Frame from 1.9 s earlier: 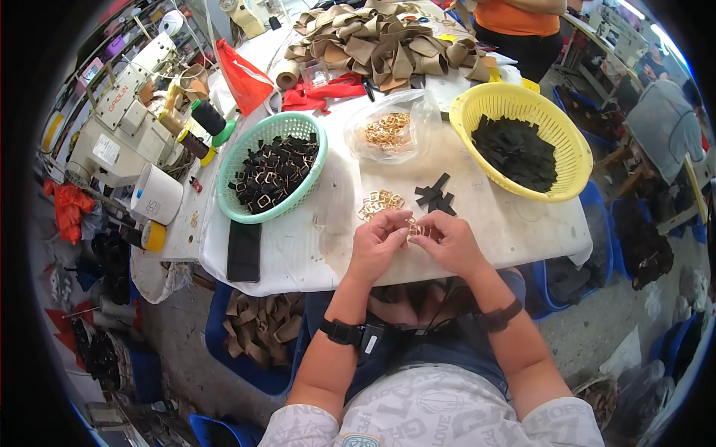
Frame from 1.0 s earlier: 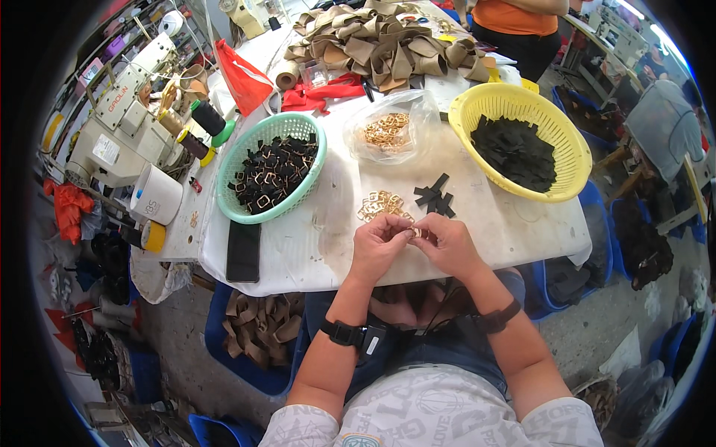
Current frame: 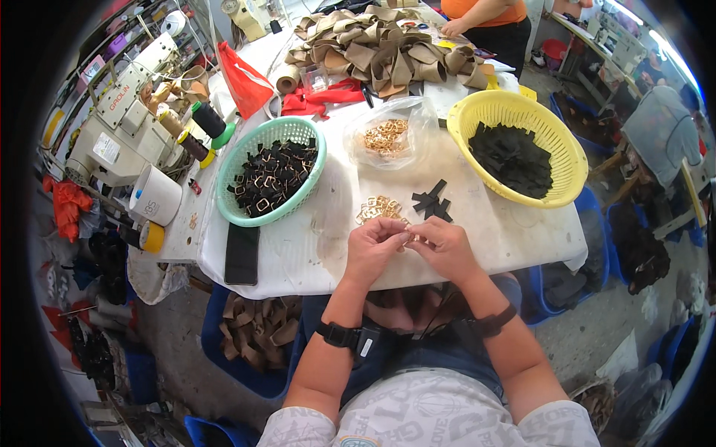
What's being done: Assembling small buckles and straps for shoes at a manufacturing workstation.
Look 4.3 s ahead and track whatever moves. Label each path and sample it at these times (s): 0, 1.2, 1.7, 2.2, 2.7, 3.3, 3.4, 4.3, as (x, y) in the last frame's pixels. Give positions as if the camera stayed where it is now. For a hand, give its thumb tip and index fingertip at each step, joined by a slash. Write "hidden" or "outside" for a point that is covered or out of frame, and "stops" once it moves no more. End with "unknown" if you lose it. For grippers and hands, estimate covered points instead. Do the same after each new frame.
short black strap: (439, 210) (453, 205) (426, 228) (419, 233) stops
right hand: (414, 243)/(412, 231) (456, 211)/(455, 207) (433, 229)/(435, 228) (429, 228)/(427, 228) (424, 227)/(424, 228) (427, 224)/(426, 226) (426, 225)/(425, 227) (421, 233)/(414, 232)

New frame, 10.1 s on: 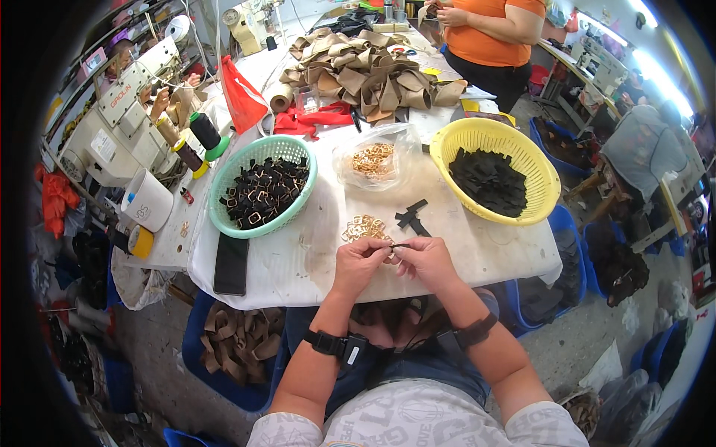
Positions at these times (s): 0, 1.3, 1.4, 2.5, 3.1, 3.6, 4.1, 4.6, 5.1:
left hand: (387, 249)/(390, 243) (385, 249)/(390, 244) (385, 248)/(388, 243) (386, 247)/(391, 241) (391, 255)/(394, 252) (391, 255)/(391, 254) (399, 263)/(396, 265) (388, 251)/(390, 257) (391, 260)/(390, 262)
right hand: (398, 250)/(393, 249) (399, 248)/(397, 252) (401, 247)/(399, 250) (406, 245)/(402, 249) (404, 249)/(402, 251) (401, 253)/(401, 254) (407, 258)/(406, 254) (394, 254)/(396, 248) (381, 264)/(399, 259)

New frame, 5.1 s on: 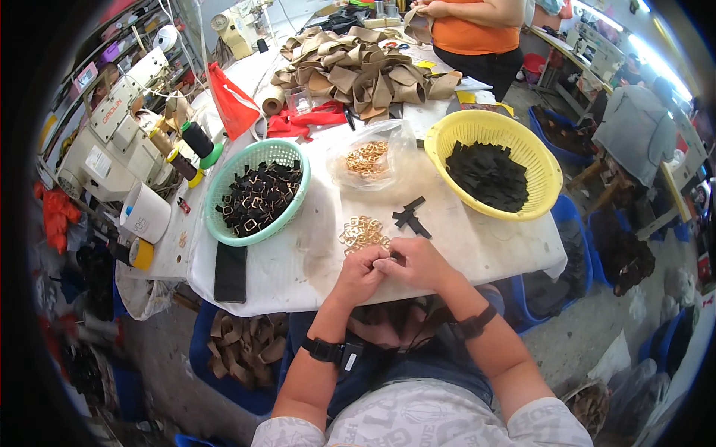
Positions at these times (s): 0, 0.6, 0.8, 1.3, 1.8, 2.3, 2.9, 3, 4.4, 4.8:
small gold buckle: hidden hidden hidden hidden hidden hidden hidden hidden (349, 245) (376, 242)
left hand: (390, 261)/(390, 263) (391, 270)/(389, 274) (393, 270)/(390, 274) (395, 273)/(395, 274) (391, 272)/(392, 272) (390, 262)/(391, 267) (368, 241)/(368, 246) (348, 230)/(349, 234) (349, 247)/(347, 242) (372, 243)/(371, 234)
right hand: (380, 266)/(398, 260) (390, 275)/(405, 270) (392, 274)/(409, 270) (396, 274)/(412, 271) (395, 274)/(411, 268) (396, 258)/(403, 259) (405, 242)/(408, 251) (406, 241)/(409, 250) (416, 225)/(419, 221) (415, 229)/(414, 223)

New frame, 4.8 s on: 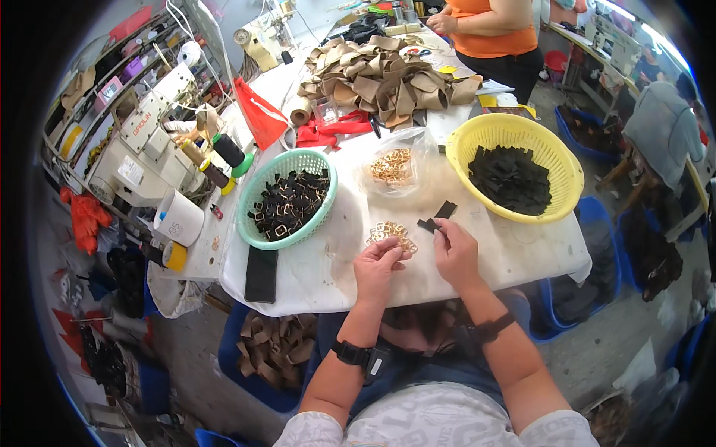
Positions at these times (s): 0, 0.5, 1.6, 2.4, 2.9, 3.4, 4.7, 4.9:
small gold buckle: (402, 247) (409, 247) (410, 250) stops
short black strap: (427, 226) (416, 236) (414, 240) (414, 239) (415, 241) hidden (420, 247) (423, 241)
left hand: (397, 247)/(397, 239) (403, 250)/(401, 242) (402, 249)/(408, 248) (402, 253)/(407, 251) (405, 250)/(410, 253) stops
right hand: (439, 234)/(437, 228) (419, 259)/(417, 244) (422, 258)/(422, 249) (417, 260)/(416, 246) (418, 258)/(419, 249) (426, 256)/(428, 255) (427, 251)/(427, 250) (432, 246)/(429, 240)

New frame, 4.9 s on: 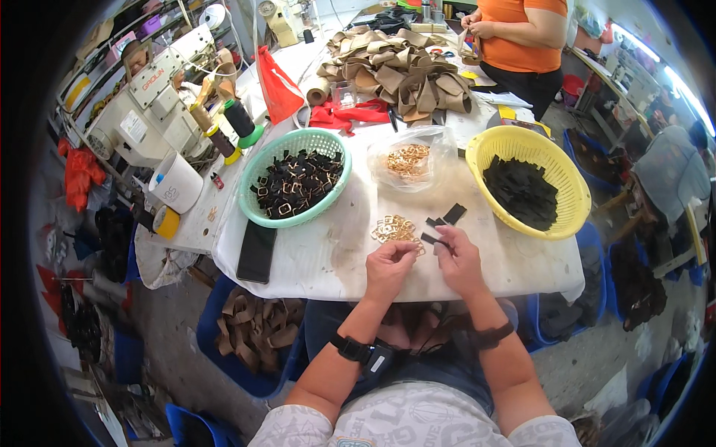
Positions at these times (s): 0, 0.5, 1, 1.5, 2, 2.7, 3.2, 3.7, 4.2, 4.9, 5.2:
short black strap: (431, 239) (432, 254) (429, 253) (427, 250) (432, 256) (431, 256) (431, 256) (429, 257) (425, 255) stops
right hand: (439, 246)/(438, 239) (435, 256)/(434, 252) (434, 254)/(432, 248) (427, 261)/(424, 247) (425, 263)/(426, 250) (425, 263)/(427, 250) (424, 263)/(425, 250) (423, 264)/(423, 252) (425, 263)/(425, 249) stops

